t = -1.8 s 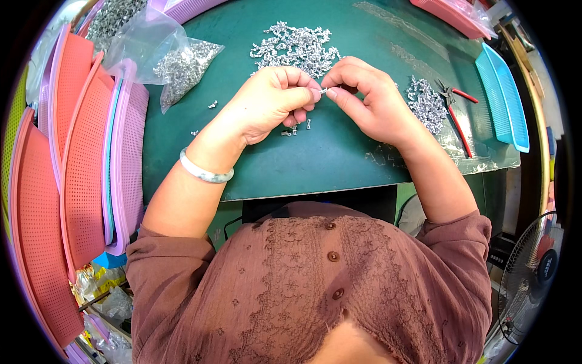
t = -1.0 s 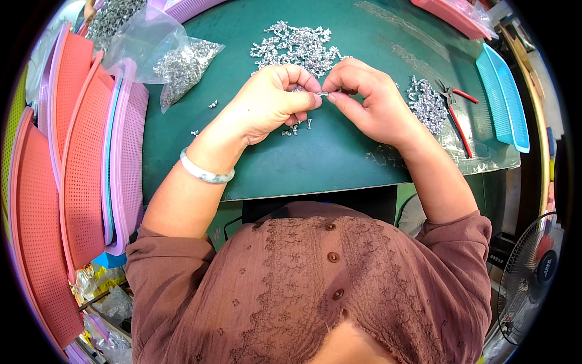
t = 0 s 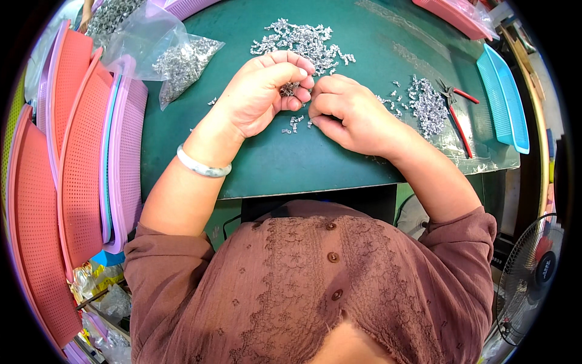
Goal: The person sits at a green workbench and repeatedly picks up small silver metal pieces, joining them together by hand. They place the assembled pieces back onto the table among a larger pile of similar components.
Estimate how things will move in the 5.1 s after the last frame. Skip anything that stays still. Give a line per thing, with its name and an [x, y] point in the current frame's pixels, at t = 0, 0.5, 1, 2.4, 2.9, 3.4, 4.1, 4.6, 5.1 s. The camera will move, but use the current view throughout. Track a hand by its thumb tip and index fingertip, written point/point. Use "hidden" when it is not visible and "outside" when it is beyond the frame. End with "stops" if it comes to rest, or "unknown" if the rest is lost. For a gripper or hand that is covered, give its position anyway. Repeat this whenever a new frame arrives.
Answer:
handful of small metal pieces: [288, 89] hidden hidden [286, 83] [290, 106] [292, 106] hidden hidden [283, 79]
small silver metal piece: [310, 123] [325, 89] [324, 88] hidden hidden hidden hidden hidden hidden
small silver metal piece: hidden hidden hidden [298, 120] [318, 92] [321, 89] [322, 88] hidden hidden
left hand: [300, 71]/[310, 69] [323, 95]/[321, 96] [321, 97]/[320, 94] [296, 63]/[303, 63] [312, 84]/[311, 94] [314, 90]/[316, 94] [316, 93]/[317, 90] [312, 81]/[313, 80] [291, 61]/[298, 61]
right hand: [320, 120]/[319, 117] [337, 92]/[339, 88] [334, 91]/[336, 86] [310, 121]/[308, 115] [329, 95]/[331, 91] [331, 92]/[331, 86] [332, 93]/[332, 86] [329, 95]/[329, 86] [317, 118]/[313, 114]

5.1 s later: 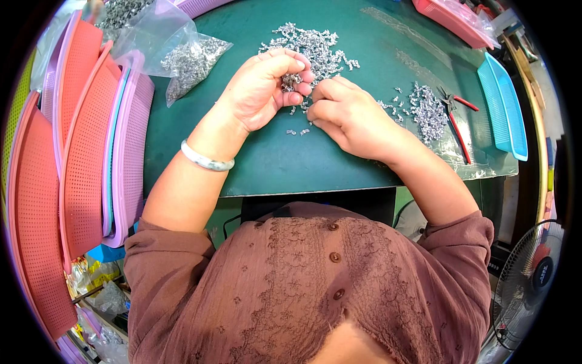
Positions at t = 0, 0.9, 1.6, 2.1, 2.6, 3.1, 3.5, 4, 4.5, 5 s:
handful of small metal pieces: [290, 82] [302, 107] [300, 107] [293, 87] [290, 91] [299, 108] [296, 99] [293, 88] [290, 78] [290, 87]
small silver metal piece: [310, 123] [329, 91] [330, 93] hidden hidden hidden hidden hidden hidden hidden
small silver metal piece: [304, 132] [304, 132] [304, 132] [304, 132] [319, 107] [331, 91] [330, 89] [331, 92] hidden hidden
small silver metal piece: [291, 132] [291, 132] [291, 132] [291, 132] [291, 132] [291, 132] [291, 132] [291, 132] [297, 132] [303, 133]
left hand: [298, 64]/[305, 64] [323, 91]/[322, 98] [324, 85]/[324, 96] [305, 69]/[311, 69] [309, 68]/[312, 75] [324, 88]/[323, 95] [324, 94]/[325, 97] [324, 98]/[325, 95] [294, 58]/[304, 57] [303, 67]/[310, 68]
right hand: [321, 120]/[317, 116] [339, 94]/[335, 88] [340, 96]/[337, 90] [327, 119]/[324, 108] [328, 109]/[331, 103] [339, 95]/[342, 89] [339, 95]/[340, 87] [340, 95]/[341, 88] [313, 140]/[305, 133] [317, 136]/[313, 128]

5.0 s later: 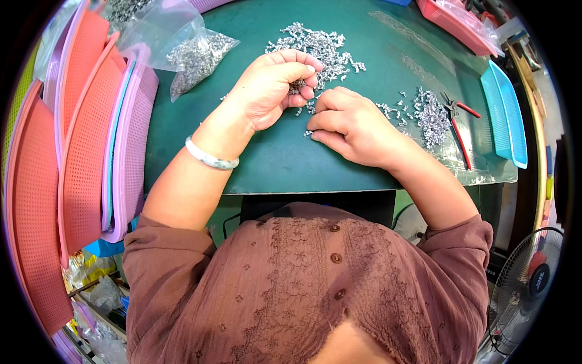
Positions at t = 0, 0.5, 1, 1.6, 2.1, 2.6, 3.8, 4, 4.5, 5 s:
handful of small metal pieces: [296, 86] [300, 99] [306, 109] [306, 110] [293, 91] [292, 94] hidden hidden [303, 100] [294, 76]
small silver metal piece: [308, 133] [335, 99] [336, 94] [336, 95] hidden hidden hidden hidden hidden hidden
small silver metal piece: hidden hidden hidden hidden hidden [322, 93] [329, 83] [329, 83] [329, 84] hidden
left hand: [310, 67]/[317, 69] [324, 80]/[324, 89] [333, 93]/[332, 102] [332, 92]/[331, 103] [314, 67]/[318, 79] [314, 73]/[314, 82] [327, 81]/[324, 86] [328, 83]/[325, 85] [323, 79]/[325, 85] [295, 56]/[309, 57]
right hand: [322, 136]/[317, 129] [344, 101]/[348, 97] [349, 91]/[344, 91] [345, 95]/[342, 94] [354, 99]/[352, 94] [330, 93]/[333, 90] [337, 85]/[332, 87] [337, 87]/[332, 87] [337, 85]/[333, 80] [321, 111]/[322, 105]

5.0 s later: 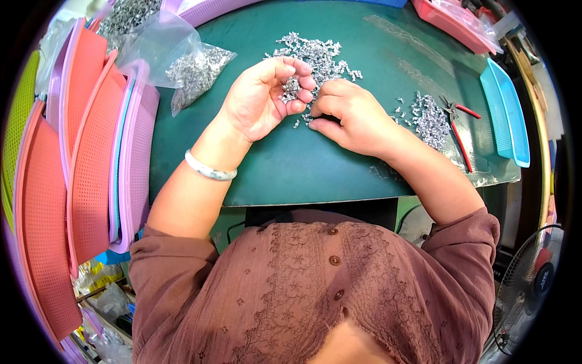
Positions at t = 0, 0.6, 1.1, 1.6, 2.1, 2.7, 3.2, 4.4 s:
handful of small metal pieces: [290, 89] [292, 109] [293, 113] [295, 117] [283, 105] [286, 110] [288, 115] [294, 115]
small silver metal piece: [308, 122] [319, 109] [326, 97] [327, 100] hidden hidden hidden hidden
small silver metal piece: hidden hidden hidden hidden [307, 120] [308, 115] [320, 98] [325, 98]
left hand: [290, 69]/[304, 69] [313, 89]/[314, 97] [321, 101]/[320, 108] [323, 98]/[324, 106] [308, 85]/[315, 89] [305, 83]/[308, 87] [312, 100]/[317, 108] [319, 101]/[320, 101]
right hand: [319, 122]/[320, 116] [332, 108]/[334, 103] [337, 95]/[332, 92] [336, 98]/[335, 95] [360, 117]/[359, 113] [320, 117]/[317, 111] [332, 101]/[328, 96] [336, 99]/[333, 96]

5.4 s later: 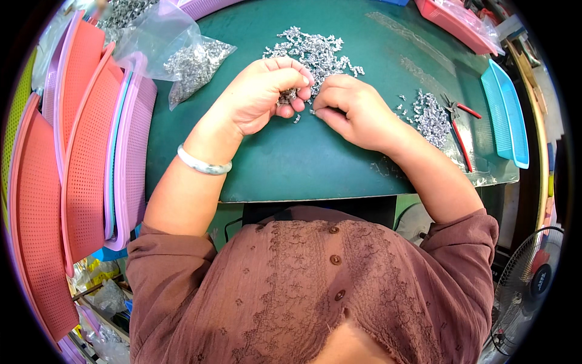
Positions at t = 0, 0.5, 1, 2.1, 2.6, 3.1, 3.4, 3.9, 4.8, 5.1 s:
handful of small metal pieces: [287, 96] [294, 111] hidden [285, 81] [299, 108] hidden hidden hidden [299, 107] [298, 106]
small silver metal piece: [313, 112] [324, 93] [325, 91] hidden hidden hidden hidden hidden hidden hidden
small silver metal piece: [296, 118] hidden hidden [313, 119] [328, 94] stops
left hand: [304, 80]/[308, 81] [318, 95]/[319, 102] [319, 95]/[320, 94] [288, 53]/[296, 62] [320, 89]/[321, 97] [324, 95]/[323, 98] [323, 91]/[324, 94] [322, 90]/[324, 96] [318, 88]/[325, 95] [319, 85]/[324, 94]
right hand: [322, 114]/[322, 109] [333, 98]/[334, 91] [333, 97]/[333, 92] [323, 119]/[319, 115] [337, 95]/[332, 82] [337, 97]/[332, 76] [340, 98]/[335, 84] [338, 97]/[336, 92] stops

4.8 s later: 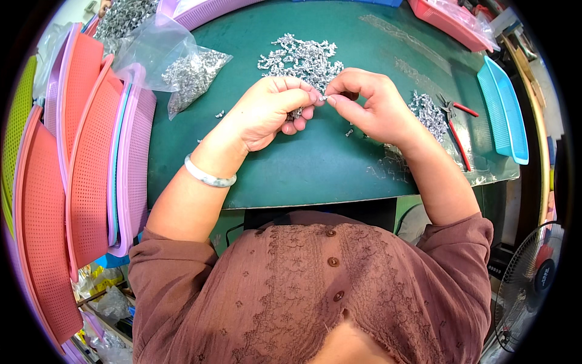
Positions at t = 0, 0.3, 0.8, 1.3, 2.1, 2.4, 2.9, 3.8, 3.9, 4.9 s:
handful of small metal pieces: [294, 114] [293, 112] [294, 113] [292, 109] [285, 97] [260, 74] hidden hidden hidden hidden
small silver metal piece: [324, 97] [324, 97] [324, 97] [336, 98] hidden hidden hidden hidden hidden hidden
left hand: [312, 94]/[319, 101] [313, 92]/[318, 100] [313, 91]/[320, 100] [311, 88]/[317, 96] [300, 75]/[307, 79] [271, 45]/[283, 44] [127, 8]/[133, 8] [271, 75]/[271, 68] [241, 96]/[241, 84] [244, 114]/[242, 106]
right hand: [334, 100]/[331, 96] [334, 101]/[330, 95] [333, 100]/[331, 94] [346, 100]/[345, 95] [338, 114]/[338, 108] [337, 114]/[338, 110] [339, 105]/[336, 100] [343, 95]/[337, 91] [343, 94]/[337, 91] [336, 96]/[325, 84]

